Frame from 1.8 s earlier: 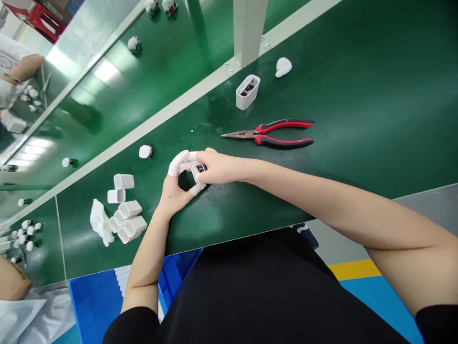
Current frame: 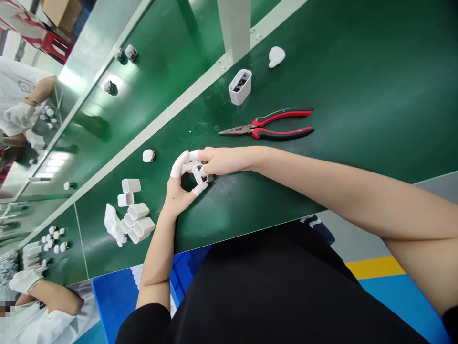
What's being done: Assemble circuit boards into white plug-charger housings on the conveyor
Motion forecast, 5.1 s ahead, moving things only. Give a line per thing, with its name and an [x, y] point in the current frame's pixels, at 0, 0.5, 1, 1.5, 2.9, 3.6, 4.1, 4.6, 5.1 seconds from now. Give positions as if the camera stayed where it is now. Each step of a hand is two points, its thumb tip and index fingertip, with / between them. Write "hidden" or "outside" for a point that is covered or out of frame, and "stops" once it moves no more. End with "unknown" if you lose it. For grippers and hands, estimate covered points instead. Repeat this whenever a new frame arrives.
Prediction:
white charger housing with circuit board inside: [202, 175] [200, 175] [202, 172] [165, 131] [120, 134] stops
circuit board with white pad and yellow part: hidden hidden outside hidden [159, 58] [164, 175] [178, 163] [171, 158] [176, 147]
circuit board with white pad: [149, 156] [149, 156] [149, 156] [149, 156] [149, 156] [149, 156] [151, 159] [174, 163] [184, 167]
left hand: [208, 187]/[185, 153] [207, 186]/[185, 154] [205, 183]/[185, 154] [161, 134]/[148, 122] [188, 68]/[181, 61] [188, 165]/[185, 138] [172, 163]/[161, 152] [181, 166]/[167, 148] [196, 172]/[181, 148]
right hand: [206, 177]/[191, 175] [203, 177]/[193, 172] [195, 174]/[187, 174] [194, 166]/[184, 164] [201, 173]/[190, 176] [193, 158]/[194, 152] [195, 141]/[192, 143] [192, 136]/[185, 134] [195, 128]/[191, 138]

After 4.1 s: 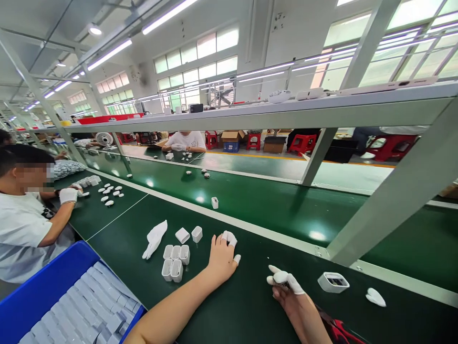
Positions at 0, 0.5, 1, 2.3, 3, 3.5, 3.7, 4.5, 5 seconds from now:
circuit board with white pad and yellow part: [279, 284] [281, 278] [287, 277] [288, 278] [281, 272] [283, 274] [283, 273] [271, 282] [274, 277]
circuit board with white pad: [227, 237] [247, 263] [260, 279] [257, 253] stops
white charger housing: [197, 234] [197, 234] [197, 234] [265, 295] [264, 290] [263, 288] [263, 287] [255, 289] [260, 287]
left hand: [239, 258]/[238, 243] [248, 271]/[251, 250] [258, 292]/[263, 264] [263, 312]/[274, 286] [264, 303]/[265, 276] [262, 301]/[265, 275] [262, 300]/[264, 273] [262, 298]/[258, 279] [264, 301]/[260, 286]
right hand: [284, 277]/[275, 272] [290, 276]/[275, 262] [291, 272]/[279, 270] [294, 276]/[278, 266] [289, 277]/[279, 262] [290, 282]/[281, 262] [289, 281]/[282, 264] [271, 296]/[272, 276] [274, 288]/[275, 269]

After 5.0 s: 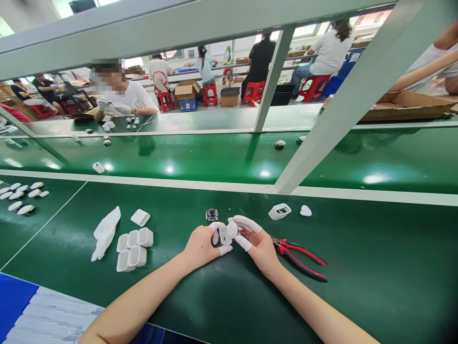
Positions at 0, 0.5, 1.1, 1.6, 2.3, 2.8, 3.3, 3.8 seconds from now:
circuit board with white pad and yellow part: [233, 230] [229, 236] stops
right hand: [235, 236]/[235, 219] [232, 243]/[228, 228] [231, 244]/[225, 230] [232, 245]/[226, 230] [232, 245]/[226, 230] [232, 245]/[224, 230] [232, 246]/[227, 221] [231, 244]/[226, 231]

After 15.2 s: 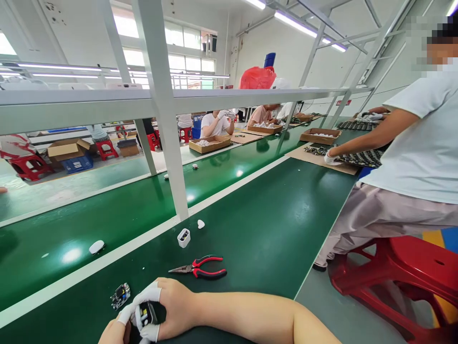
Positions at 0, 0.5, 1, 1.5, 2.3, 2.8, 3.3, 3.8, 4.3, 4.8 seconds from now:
circuit board with white pad and yellow part: [146, 314] [144, 318] [146, 316] [144, 316] [141, 314] [137, 313] [133, 313] [135, 314] [136, 301] [132, 312]
white charger housing: hidden hidden [141, 321] [142, 320] [142, 315] [135, 317] [131, 317] [133, 319] [134, 306] [130, 315]
right hand: [140, 337]/[134, 311] [142, 335]/[130, 310] [142, 335]/[132, 313] [143, 334]/[127, 312] [145, 336]/[128, 313] [132, 326]/[130, 292] [128, 320]/[128, 292] [126, 319]/[130, 300] [134, 311]/[133, 281] [133, 322]/[126, 297]

